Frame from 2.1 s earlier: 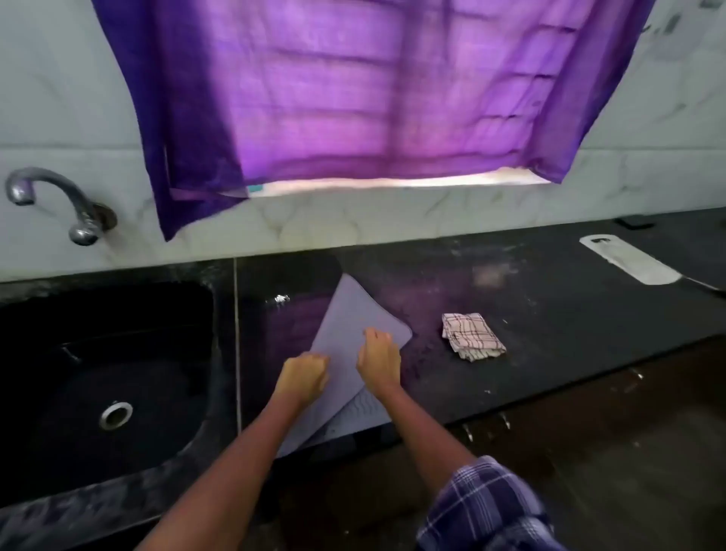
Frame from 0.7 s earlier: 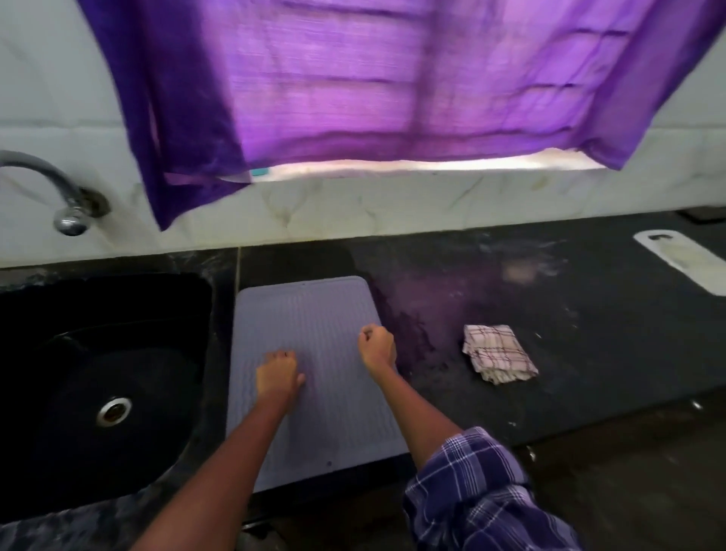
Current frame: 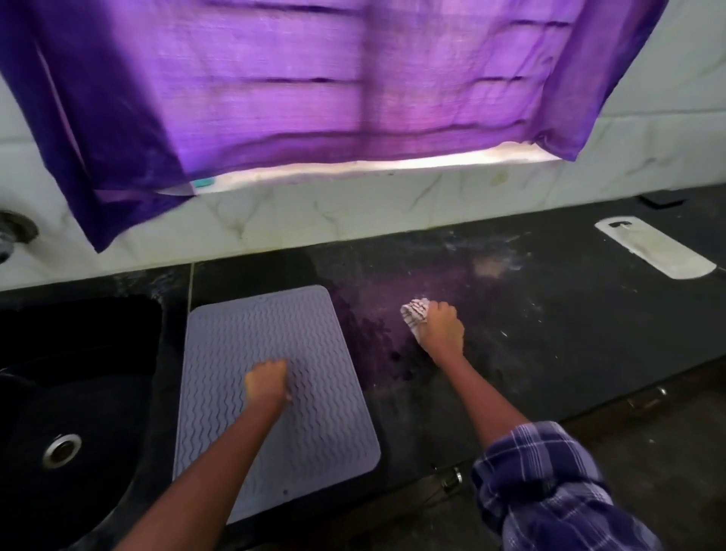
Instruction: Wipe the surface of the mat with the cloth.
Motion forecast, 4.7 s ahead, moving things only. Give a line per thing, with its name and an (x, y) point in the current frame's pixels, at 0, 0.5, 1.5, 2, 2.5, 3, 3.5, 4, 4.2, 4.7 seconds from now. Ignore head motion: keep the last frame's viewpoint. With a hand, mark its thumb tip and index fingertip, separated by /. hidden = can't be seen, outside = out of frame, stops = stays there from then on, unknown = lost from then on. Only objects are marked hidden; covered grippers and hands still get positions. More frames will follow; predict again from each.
pink and white checkered cloth: (421, 318) (217, 324) (215, 314) (204, 324) (196, 328) (209, 346) (202, 444) (204, 469) (206, 514) (224, 516)
left hand: (287, 387)/(281, 372) (154, 383)/(158, 372) (191, 333)/(194, 312) (178, 311)/(189, 303) (175, 313)/(190, 306) (175, 327)/(194, 313) (193, 355)/(192, 343) (198, 406)/(191, 387) (199, 410)/(193, 384) (204, 439)/(192, 412)
right hand: (424, 319)/(432, 310) (223, 330)/(227, 311) (203, 319)/(208, 309) (201, 328)/(204, 323) (187, 333)/(190, 327) (195, 350)/(199, 340) (203, 448)/(207, 441) (196, 475)/(209, 459) (210, 515)/(215, 497) (224, 505)/(228, 489)

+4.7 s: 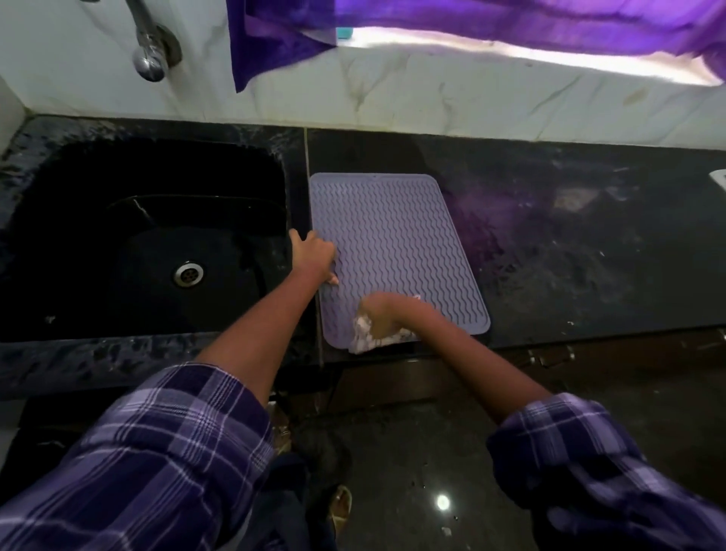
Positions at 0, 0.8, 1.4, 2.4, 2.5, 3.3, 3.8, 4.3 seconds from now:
pink and white checkered cloth: (373, 332) (377, 333) (389, 244) (356, 174) (354, 169) (356, 217) (353, 239) (361, 236)
left hand: (337, 281)/(323, 258) (336, 280)/(323, 259) (336, 274)/(329, 256) (330, 224)/(322, 168) (330, 225)/(321, 169) (329, 220)/(316, 162) (320, 203)/(316, 169) (326, 246)/(321, 224)
right hand: (369, 326)/(365, 318) (367, 345)/(359, 334) (377, 246)/(371, 231) (346, 171)/(349, 168) (340, 166)/(341, 164) (347, 218)/(349, 213) (337, 241)/(344, 239) (348, 239)/(354, 233)

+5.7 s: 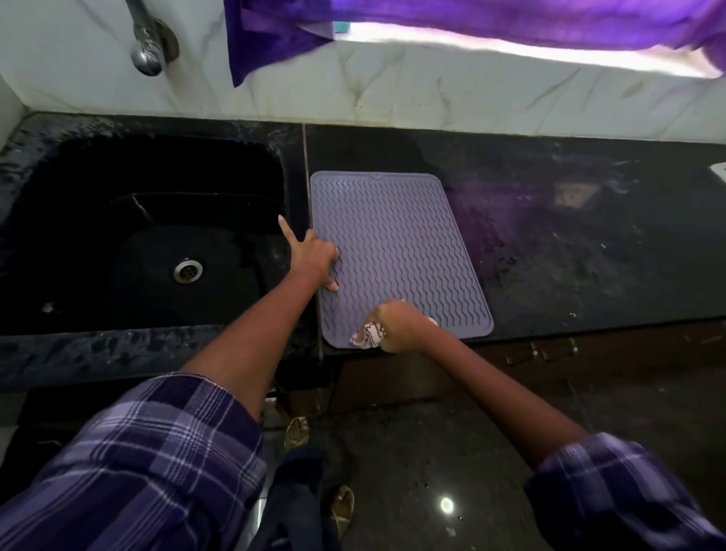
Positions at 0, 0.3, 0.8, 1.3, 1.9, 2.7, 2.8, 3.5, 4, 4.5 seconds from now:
pink and white checkered cloth: (378, 333) (362, 318) (397, 304) (403, 260) (375, 182) (366, 197) (368, 217) (375, 238) (373, 257) (380, 257)
left hand: (337, 290)/(327, 266) (335, 290)/(327, 266) (337, 292)/(325, 269) (341, 271)/(329, 253) (336, 223)/(331, 194) (336, 222)/(327, 198) (336, 221)/(326, 198) (336, 219)/(324, 198) (339, 244)/(337, 232) (337, 266)/(336, 252)
right hand: (380, 337)/(374, 329) (343, 334)/(328, 315) (376, 311)/(372, 299) (389, 262)/(395, 260) (357, 177)/(352, 173) (351, 196)/(357, 195) (357, 219)/(362, 215) (366, 232)/(366, 228) (361, 260)/(368, 252) (358, 257)/(360, 253)

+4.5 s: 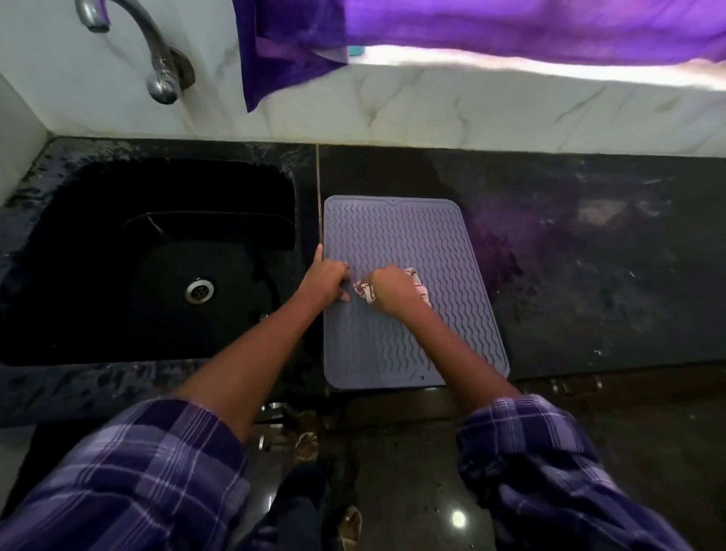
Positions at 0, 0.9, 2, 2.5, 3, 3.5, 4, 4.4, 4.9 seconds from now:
pink and white checkered cloth: (390, 287) (401, 365) (423, 236) (415, 206) (407, 204) (417, 223) (408, 235) (409, 245) (404, 236)
left hand: (347, 295)/(345, 279) (355, 318)/(346, 297) (371, 249)/(366, 232) (373, 256)/(351, 207) (374, 254)/(328, 208) (377, 253)/(370, 208) (377, 251)/(368, 207) (376, 251)/(369, 209) (375, 301)/(365, 243)
right hand: (368, 288)/(370, 283) (386, 375)/(386, 356) (416, 234)/(406, 226) (399, 204)/(389, 199) (389, 201)/(382, 196) (400, 221)/(407, 211) (392, 232)/(397, 226) (391, 240)/(395, 240) (393, 237)/(392, 226)

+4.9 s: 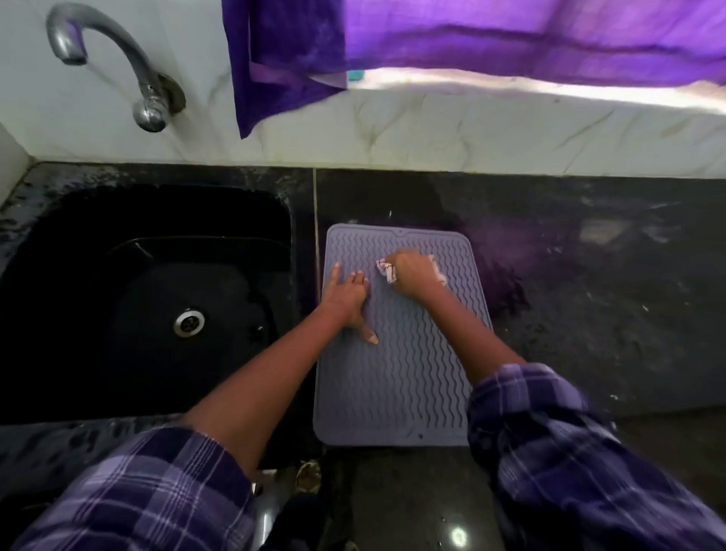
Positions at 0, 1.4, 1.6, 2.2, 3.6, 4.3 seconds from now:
pink and white checkered cloth: (406, 270) (419, 409) (420, 411) (445, 330) (438, 311) (430, 248)
left hand: (376, 342)/(365, 277) (372, 369)/(358, 320) (374, 370)/(359, 323) (383, 329)/(372, 295) (392, 293)/(385, 256) (393, 293)/(386, 260)
right hand: (394, 271)/(393, 258) (400, 417)/(397, 399) (392, 413)/(408, 403) (427, 333)/(435, 328) (409, 311)/(417, 304) (413, 250)/(412, 244)

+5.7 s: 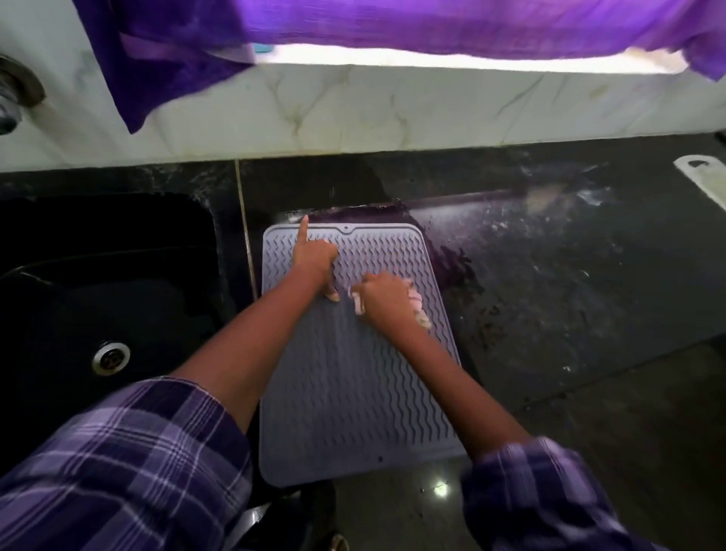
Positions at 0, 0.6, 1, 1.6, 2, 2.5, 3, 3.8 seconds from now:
pink and white checkered cloth: (391, 302) (394, 313) (382, 317) (387, 337) (381, 321) (385, 349) (389, 403) (417, 244)
left hand: (341, 296)/(326, 263) (341, 372)/(329, 332) (341, 374)/(330, 312) (341, 371)/(327, 315) (342, 371)/(329, 320) (343, 378)/(336, 338) (346, 396)/(338, 343) (357, 291)/(350, 274)
right hand: (359, 303)/(356, 286) (368, 320)/(360, 304) (353, 321)/(345, 306) (359, 352)/(347, 331) (356, 330)/(353, 320) (369, 363)/(382, 354) (367, 419)/(378, 399) (413, 248)/(398, 236)

